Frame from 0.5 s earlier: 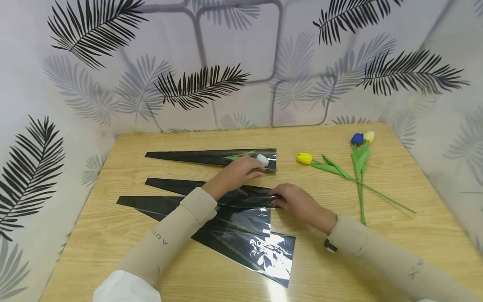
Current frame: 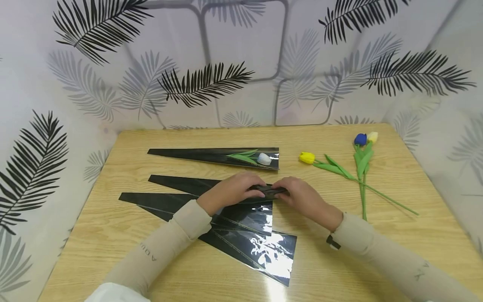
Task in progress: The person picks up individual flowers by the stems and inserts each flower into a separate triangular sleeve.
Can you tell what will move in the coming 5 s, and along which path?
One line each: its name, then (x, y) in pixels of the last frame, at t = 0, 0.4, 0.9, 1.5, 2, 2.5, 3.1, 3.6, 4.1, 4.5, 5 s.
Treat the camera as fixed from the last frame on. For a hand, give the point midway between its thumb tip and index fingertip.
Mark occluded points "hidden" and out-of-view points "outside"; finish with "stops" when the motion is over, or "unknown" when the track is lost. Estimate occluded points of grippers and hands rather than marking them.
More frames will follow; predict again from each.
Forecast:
black triangular flower sleeve: (230, 192) (230, 190) (245, 176) (264, 165) (282, 164) (286, 162) (286, 162) (284, 162) (286, 157) (285, 155) (282, 156)
left hand: (265, 188) (265, 186) (260, 168) (273, 154) (277, 143) (283, 146) (284, 150) (282, 149) (277, 148) (272, 148) (264, 146)
right hand: (273, 188) (273, 182) (295, 149) (282, 147) (282, 137) (286, 134) (288, 137) (289, 139) (293, 138) (297, 136) (302, 135)

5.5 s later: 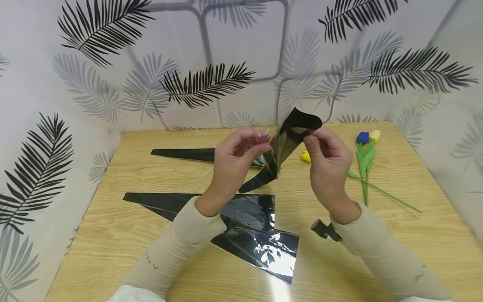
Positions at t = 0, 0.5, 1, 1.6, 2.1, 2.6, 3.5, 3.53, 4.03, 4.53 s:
black triangular flower sleeve: (281, 153) (279, 141) (278, 143) (277, 147) (276, 149) (271, 158) (269, 164) stops
yellow tulip with green stem: (351, 174) (351, 174) (351, 174) (351, 174) (351, 174) (351, 174) (351, 174) (351, 174) (323, 164) (330, 151)
left hand: (267, 146) (272, 153) (274, 159) (268, 155) (266, 155) (265, 161) (263, 169) stops
right hand: (300, 137) (298, 143) (292, 143) (294, 146) (296, 147) (306, 128) (313, 155) (313, 155) (313, 158) (317, 148)

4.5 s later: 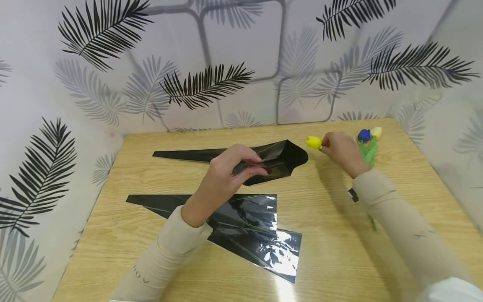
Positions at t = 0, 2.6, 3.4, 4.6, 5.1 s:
black triangular flower sleeve: (269, 162) (258, 161) (257, 163) (255, 171) (256, 175)
yellow tulip with green stem: (325, 148) hidden (318, 120) (291, 139) (286, 149)

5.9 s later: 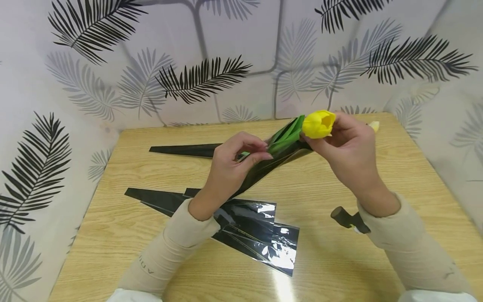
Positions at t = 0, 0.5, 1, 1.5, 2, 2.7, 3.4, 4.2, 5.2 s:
black triangular flower sleeve: (254, 170) (254, 171) (251, 170) (245, 168) (244, 168) (256, 163) (253, 163) (279, 179) (263, 175)
yellow tulip with green stem: (280, 144) (278, 146) (280, 148) (279, 150) (279, 151) (273, 145) (270, 145) (284, 158) (268, 157)
left hand: (266, 153) (268, 152) (274, 153) (275, 151) (277, 150) (267, 140) (261, 132) (269, 142) (256, 133)
right hand: (303, 132) (299, 135) (298, 137) (295, 142) (293, 143) (316, 129) (306, 134) (306, 124) (305, 119)

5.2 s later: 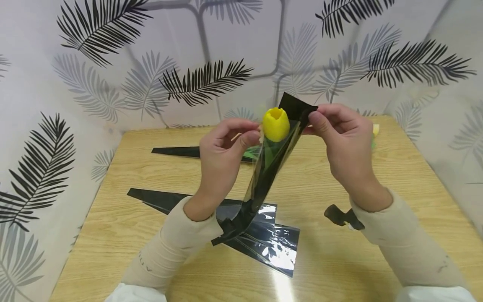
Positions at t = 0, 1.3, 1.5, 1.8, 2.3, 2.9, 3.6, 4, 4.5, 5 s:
black triangular flower sleeve: (264, 174) (245, 156) (245, 154) (243, 154) (227, 161) (223, 165) (222, 170) (221, 173) stops
yellow tulip with green stem: (269, 157) (255, 145) (253, 146) (251, 149) (249, 156) (247, 164) (249, 169) (250, 170) stops
left hand: (258, 134) (266, 131) (265, 132) (264, 135) (265, 145) (264, 155) (266, 161) (268, 162) (269, 166) (260, 171)
right hand: (305, 120) (286, 148) (283, 151) (279, 154) (273, 159) (272, 167) (274, 173) (280, 169) (269, 165) (273, 169)

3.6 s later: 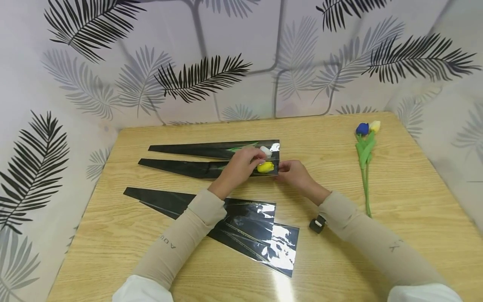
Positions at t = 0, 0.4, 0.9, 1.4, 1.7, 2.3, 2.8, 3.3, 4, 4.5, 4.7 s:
yellow tulip with green stem: (248, 169) (248, 170) (246, 173) (246, 174) (243, 175) (243, 175) (239, 177) stops
left hand: (265, 159) (267, 161) (267, 164) (258, 169) (249, 171) (249, 172) (248, 172) (249, 172) (249, 171) (247, 189) (248, 201)
right hand: (273, 171) (279, 167) (268, 163) (272, 167) (272, 171) (266, 174) (246, 218) (247, 219) (250, 216) (252, 209) (256, 205)

